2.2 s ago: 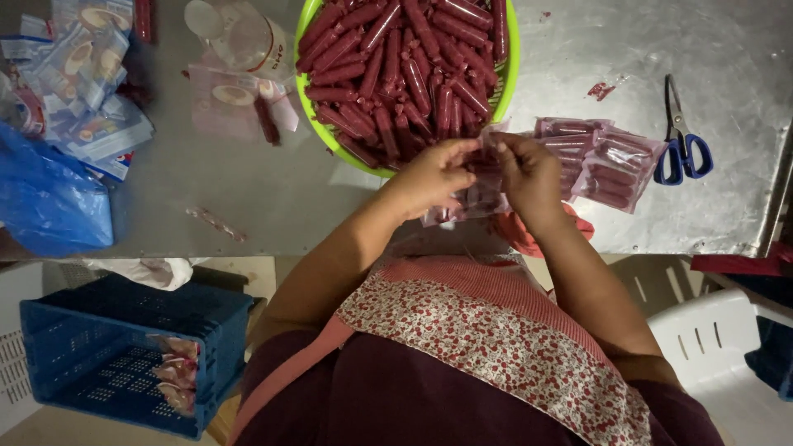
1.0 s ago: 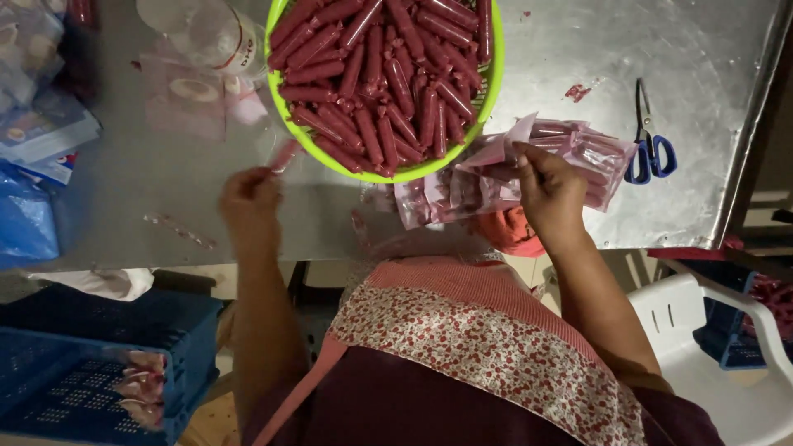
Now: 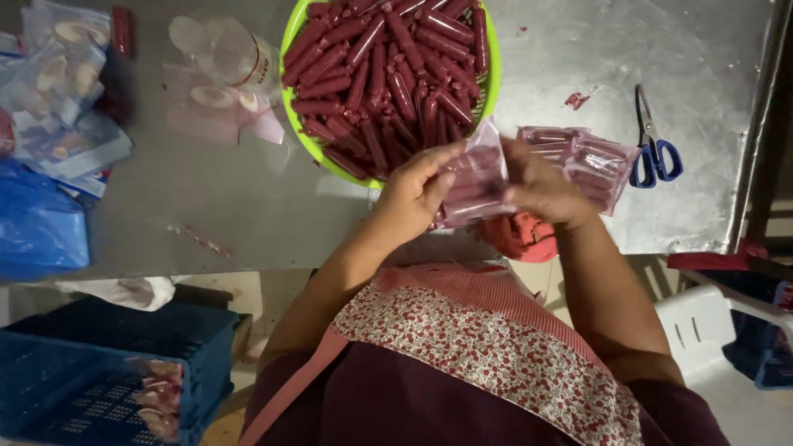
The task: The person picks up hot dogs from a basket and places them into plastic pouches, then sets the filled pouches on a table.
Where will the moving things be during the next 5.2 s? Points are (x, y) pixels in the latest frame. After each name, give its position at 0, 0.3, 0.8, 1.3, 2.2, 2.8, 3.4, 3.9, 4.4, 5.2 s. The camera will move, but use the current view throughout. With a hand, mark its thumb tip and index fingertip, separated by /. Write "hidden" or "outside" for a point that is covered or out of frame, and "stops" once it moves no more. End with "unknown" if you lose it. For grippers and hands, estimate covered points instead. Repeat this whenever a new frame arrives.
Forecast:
pink clear-backed plastic pouch: (475, 177) (449, 175) (459, 189) (439, 196) (445, 187) (533, 185) (601, 167) (591, 164) (603, 168) (603, 168)
pink clear-backed plastic pouch: (203, 105) (203, 105) (203, 105) (203, 105) (203, 105) (203, 105) (203, 105) (203, 105) (206, 96) (353, 153)
left hand: (458, 181)/(463, 156) (440, 166)/(458, 146) (446, 185)/(466, 164) (405, 166)/(409, 155) (419, 227)/(410, 213) (439, 216)/(437, 185) (337, 182)/(336, 169) (237, 137)/(226, 124) (221, 132)/(224, 131) (379, 192)/(360, 176)
right hand: (498, 197)/(487, 138) (458, 190)/(456, 172) (471, 183)/(461, 171) (464, 177)/(432, 175) (481, 151)/(435, 153) (579, 169)/(537, 147) (631, 159)/(654, 134) (599, 156)/(617, 132) (540, 161)/(541, 148) (397, 164)/(384, 168)

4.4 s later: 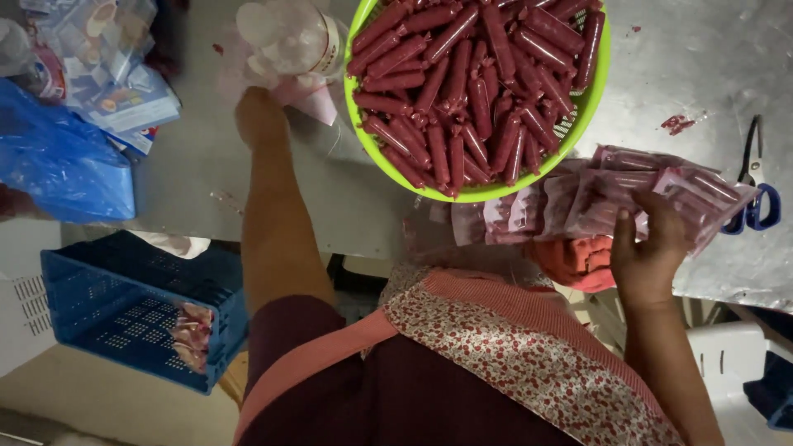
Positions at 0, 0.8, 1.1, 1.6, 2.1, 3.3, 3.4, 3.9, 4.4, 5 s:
pink clear-backed plastic pouch: (258, 72) (433, 209) (536, 225) (527, 229) (602, 236) (704, 208) (608, 210) (565, 196) (561, 212) (536, 237)
handful of red hot dogs: hidden hidden hidden hidden (405, 57) (400, 77) (402, 102) (512, 228) (513, 218) (516, 233)
left hand: (268, 103)/(270, 102) (441, 227)/(420, 200) (441, 217)/(422, 192) (499, 232)/(495, 222) (391, 81)/(402, 4) (407, 114)/(397, 52) (431, 144)/(416, 87) (512, 261)/(530, 213) (504, 251)/(519, 180) (501, 220)/(526, 211)
right hand: (627, 209)/(631, 194) (468, 205)/(451, 204) (535, 211)/(544, 213) (553, 215)/(552, 225) (622, 224)/(626, 224) (731, 186)/(715, 173) (645, 177)/(619, 169) (564, 171)/(560, 170) (544, 195)/(535, 185) (542, 217)/(528, 209)

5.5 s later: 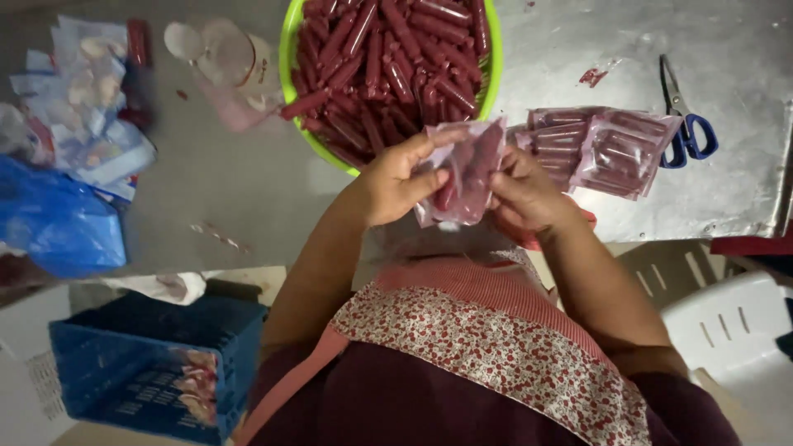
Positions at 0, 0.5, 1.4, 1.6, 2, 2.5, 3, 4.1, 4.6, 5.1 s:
pink clear-backed plastic pouch: (461, 173) (471, 176) (457, 171) (455, 176) (462, 158) (459, 167) (455, 182) (462, 191) (503, 194) (567, 146)
handful of red hot dogs: (463, 178) (470, 177) (455, 172) (452, 177) (462, 159) (459, 169) (450, 184) (460, 193) (504, 196) (567, 147)
left hand: (441, 180)/(464, 135) (448, 182)/(471, 134) (439, 144)/(447, 111) (449, 147)/(459, 122) (449, 187)/(453, 163) (430, 158)/(405, 112) (467, 170)/(456, 157) (477, 164)/(474, 145) (497, 208)/(498, 192) (475, 223)/(487, 203)
right hand: (487, 173)/(477, 159) (489, 168)/(472, 154) (501, 129)/(461, 134) (513, 131)/(452, 133) (519, 127)/(456, 124) (541, 124)/(459, 119) (525, 142)/(450, 136) (487, 178)/(480, 164) (543, 162)/(535, 156) (523, 161)/(552, 119)

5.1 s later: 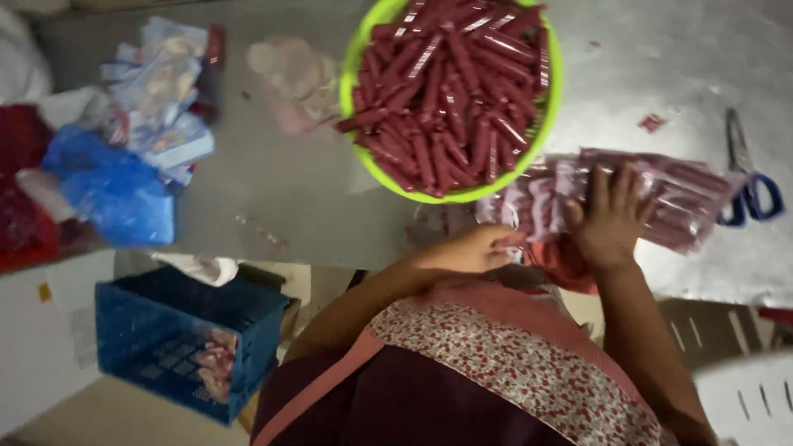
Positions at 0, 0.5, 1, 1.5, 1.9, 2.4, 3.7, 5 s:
pink clear-backed plastic pouch: (297, 111) (297, 111) (285, 98) (272, 120) (299, 173) (394, 217) (628, 188) (581, 213)
pink clear-backed plastic pouch: hidden hidden hidden (287, 125) (316, 175) (390, 213) (365, 196) (342, 150)
left hand: (509, 256)/(523, 237) (305, 147)/(296, 141) (291, 117)/(286, 121) (268, 142)/(267, 137) (284, 185)/(286, 186) (414, 241)/(410, 237) (332, 208)/(342, 192) (304, 114)/(257, 93)
right hand: (567, 201)/(602, 162) (572, 216)/(580, 192) (561, 223)/(557, 212) (547, 212)/(543, 199) (433, 230)/(426, 220) (392, 223)/(406, 221) (640, 190)/(655, 177) (617, 227)/(615, 218)

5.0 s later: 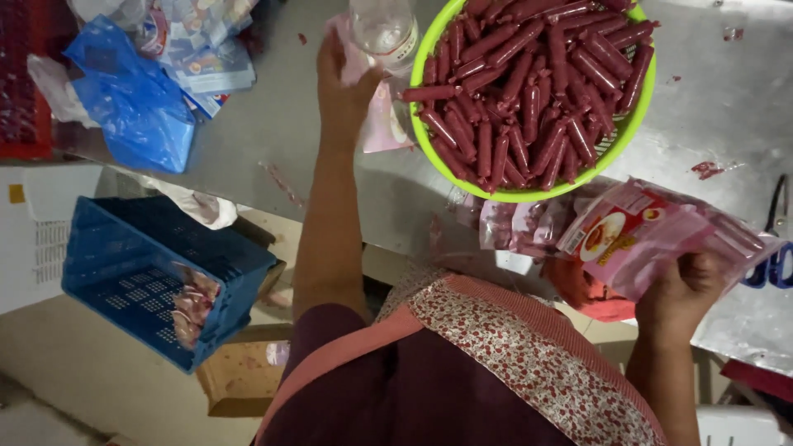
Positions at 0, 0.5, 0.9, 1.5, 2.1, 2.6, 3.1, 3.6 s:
pink clear-backed plastic pouch: (632, 238) (621, 239) (616, 223) (581, 207) (627, 241) (621, 254) (620, 242) (609, 219)
clear plastic bottle with white cap: (384, 27) (383, 31) (363, 49) stops
handful of red hot dogs: hidden hidden hidden hidden hidden (562, 115) (561, 114) (575, 169)
left hand: (381, 67)/(335, 32) outside (354, 27)/(333, 1) (591, 232)/(578, 191) (570, 189)/(565, 146) (595, 163)/(590, 101) (561, 140)/(583, 107) (571, 201)/(594, 135)
right hand: (662, 261)/(666, 251) (652, 245)/(654, 248) (644, 231)/(645, 221) (579, 209)/(578, 197) (652, 238)/(659, 221) (643, 252)/(645, 237) (638, 235)/(639, 217) (627, 207)/(631, 186)

